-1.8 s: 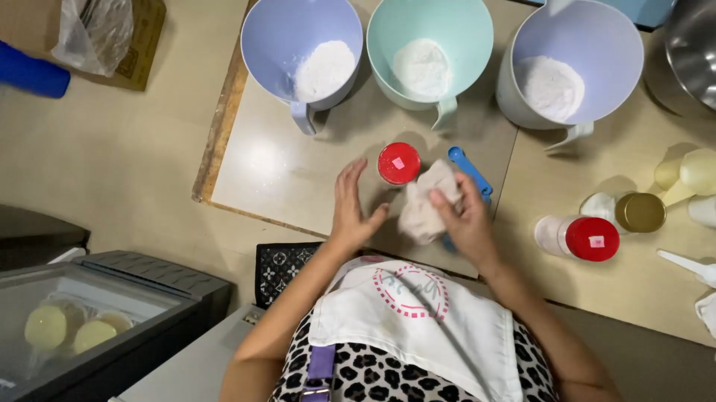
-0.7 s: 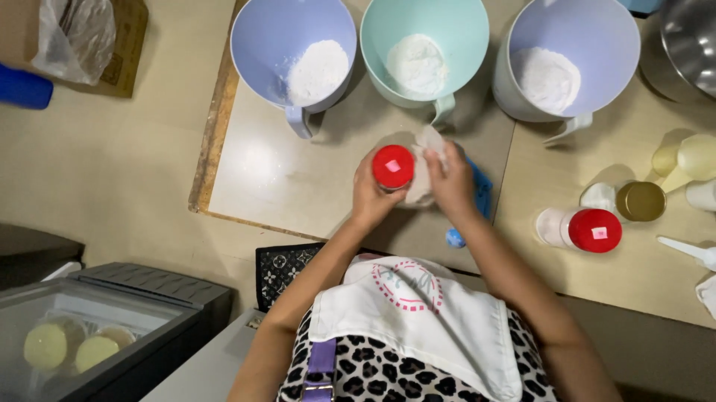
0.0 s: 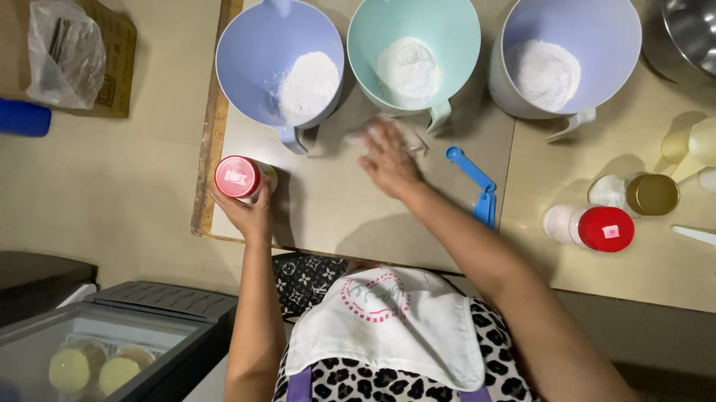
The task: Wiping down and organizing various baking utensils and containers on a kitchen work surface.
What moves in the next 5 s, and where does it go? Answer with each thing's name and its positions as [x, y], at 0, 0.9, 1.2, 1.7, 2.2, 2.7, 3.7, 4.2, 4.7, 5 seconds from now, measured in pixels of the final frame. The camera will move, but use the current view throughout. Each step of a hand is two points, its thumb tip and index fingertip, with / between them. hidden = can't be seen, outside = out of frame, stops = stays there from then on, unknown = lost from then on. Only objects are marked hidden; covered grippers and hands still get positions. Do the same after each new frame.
beige wiping cloth: [394, 135] [442, 203] stops
small clear jar of white powder: [563, 224] [563, 224] [563, 224] [563, 224] [559, 231] [495, 213] [380, 182] stops
red screw lid: [606, 229] [606, 229] [606, 229] [606, 229] [593, 231] [442, 247] [328, 188] [343, 202] stops
blue measuring spoon set: [482, 190] [482, 190] [482, 190] [482, 190] [482, 190] [482, 190] [482, 190] [480, 200] [527, 199] [504, 219]
left hand: [269, 179]/[215, 173] [391, 264]/[389, 247] [403, 284]/[401, 268] [382, 281]/[376, 270] [434, 263]/[430, 242] [479, 266]/[477, 245] [339, 194]/[307, 169] [356, 220]/[319, 183] [402, 237]/[402, 225] [465, 218]/[482, 224]
right hand: [359, 157]/[363, 133] [640, 246]/[655, 221] outside [630, 246]/[647, 223] [555, 251]/[609, 217] [443, 281]/[428, 245] [381, 212]/[402, 157] [476, 181]/[486, 175] [563, 180]/[555, 179] [546, 210]/[531, 204]

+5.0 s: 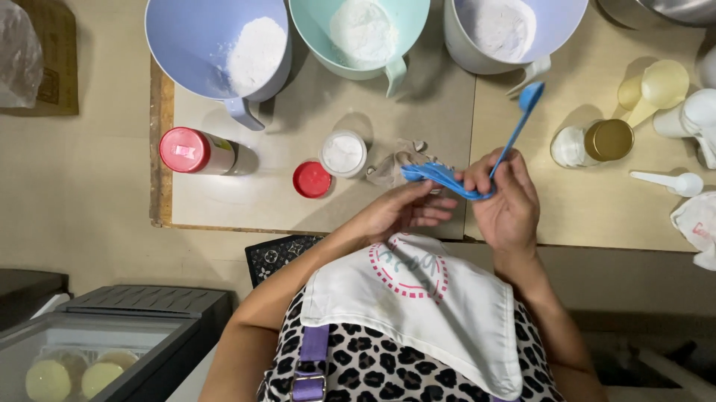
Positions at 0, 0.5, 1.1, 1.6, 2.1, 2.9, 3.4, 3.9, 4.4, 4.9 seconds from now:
beige wiping cloth: [395, 168] [417, 175] [451, 165] [436, 160] [438, 152] [442, 141] [444, 132] [432, 167] [429, 150] [471, 170]
blue measuring spoon set: [468, 179] [496, 173] [471, 193] [489, 167] [535, 167] [473, 155] [482, 174] [514, 171] [493, 175] [539, 182]
left hand: [430, 181]/[449, 188] [409, 169]/[397, 159] [438, 175]/[441, 157] [418, 149]/[413, 147] [451, 167]/[448, 165] [473, 173]/[466, 164] [478, 168]/[467, 179] [431, 156]/[424, 154] [423, 129]/[419, 127] [466, 138]/[461, 136]
right hand: [507, 164]/[492, 160] [500, 181]/[493, 179] [485, 201]/[478, 195] [498, 180]/[495, 173] [581, 172]/[588, 161] [479, 186]/[482, 174] [516, 175]/[523, 180] [524, 186]/[514, 181] [509, 190]/[499, 184] [554, 196]/[537, 197]

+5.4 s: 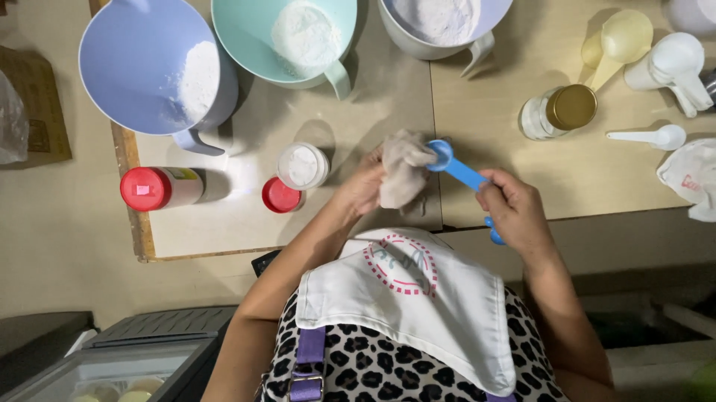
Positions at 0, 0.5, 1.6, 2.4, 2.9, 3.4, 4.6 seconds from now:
beige wiping cloth: [404, 168] [423, 187] [388, 162] [358, 154] [358, 154] [358, 154] [379, 154]
blue measuring spoon set: [465, 175] [458, 198] [460, 170] [442, 186] [397, 188] [406, 177] [413, 174]
left hand: [409, 152]/[417, 144] [412, 197]/[419, 189] [389, 185]/[384, 161] [384, 209]/[388, 162] [374, 180]/[375, 143] [380, 161]/[374, 143] [383, 144]/[380, 142]
right hand: [486, 185]/[473, 186] [474, 193]/[459, 185] [469, 175]/[450, 154] [474, 163]/[478, 137] [405, 210]/[408, 183] [410, 191]/[429, 184] [433, 183]/[427, 185]

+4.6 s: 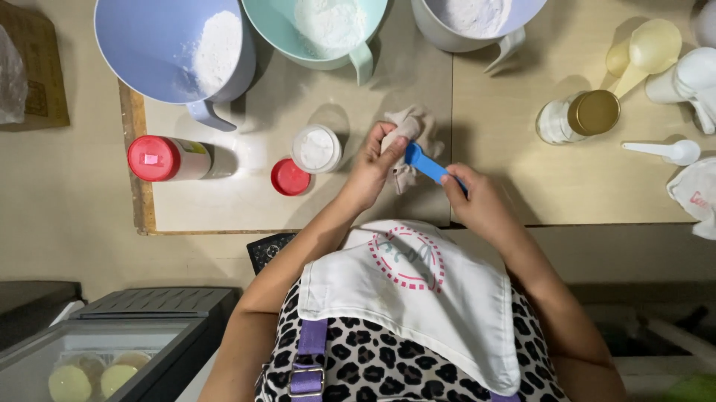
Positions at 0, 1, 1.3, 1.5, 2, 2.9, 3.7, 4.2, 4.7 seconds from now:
beige wiping cloth: [403, 143] [368, 164] stops
blue measuring spoon set: [430, 168] [404, 147] [392, 148] [442, 169] [445, 183] [411, 186] [427, 165] [422, 164] [415, 166]
left hand: [403, 134]/[400, 132] [310, 251]/[317, 249] [285, 270]/[291, 270] [278, 275]/[284, 276] [374, 213]/[379, 172] [352, 179]/[359, 171] [363, 191]/[366, 167] [363, 190]/[364, 165] [355, 176]/[362, 161]
right hand: [450, 178]/[443, 180] [439, 157]/[417, 152] [425, 154]/[405, 151] [475, 122]/[459, 118] [541, 124]/[506, 139] [448, 159]/[439, 164] [444, 169]/[453, 157] [441, 170]/[448, 161] [434, 182]/[439, 156]

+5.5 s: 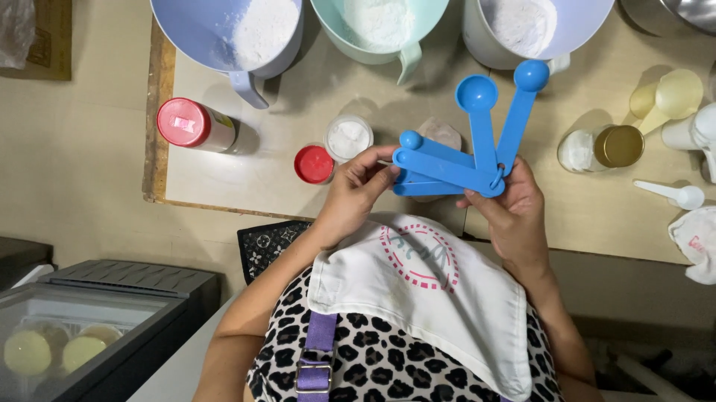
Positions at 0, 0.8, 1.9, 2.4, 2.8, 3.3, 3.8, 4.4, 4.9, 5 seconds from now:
small clear jar of white powder: [349, 138] [349, 138] [349, 138] [349, 138] [347, 138] [347, 127] [362, 122] [361, 122] [350, 120] [351, 119]
blue measuring spoon set: [470, 160] [452, 177] [449, 215] [445, 171] [420, 158] [413, 144] [390, 127] [380, 134] [388, 126] [388, 126]
left hand: [396, 170]/[402, 149] [397, 158]/[408, 129] [475, 182]/[478, 177] [345, 161]/[307, 120] [365, 163]/[326, 114] [362, 153]/[329, 109] [370, 155]/[341, 96] [371, 153]/[342, 99] [373, 152]/[322, 92] [372, 153]/[326, 95]
right hand: [469, 188]/[487, 164] [480, 174]/[472, 171] [453, 213]/[455, 194] [451, 159]/[446, 155] [423, 145]/[421, 140] [442, 152]/[433, 151] [401, 138]/[402, 128] [383, 130]/[382, 126] [398, 125]/[396, 124] [401, 126]/[397, 127]

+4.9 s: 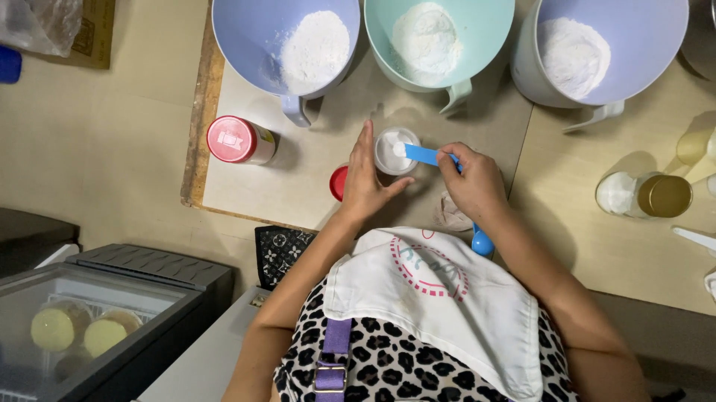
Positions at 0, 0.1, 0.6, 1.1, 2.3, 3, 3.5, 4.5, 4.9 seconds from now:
blue measuring spoon set: [431, 157] [431, 157] [430, 158] [427, 157] [428, 160] [436, 163] [439, 163] [350, 53] [351, 52]
left hand: [412, 180]/[369, 120] [412, 182]/[373, 124] [410, 180]/[372, 129] [408, 177]/[376, 129] stops
right hand: [442, 158]/[438, 156] [444, 159]/[439, 158] [445, 160]/[439, 158] [440, 163]/[440, 158] [441, 166]/[441, 161] [450, 163]/[447, 159] [455, 163]/[448, 161] [369, 63]/[365, 57] [367, 64]/[363, 54]

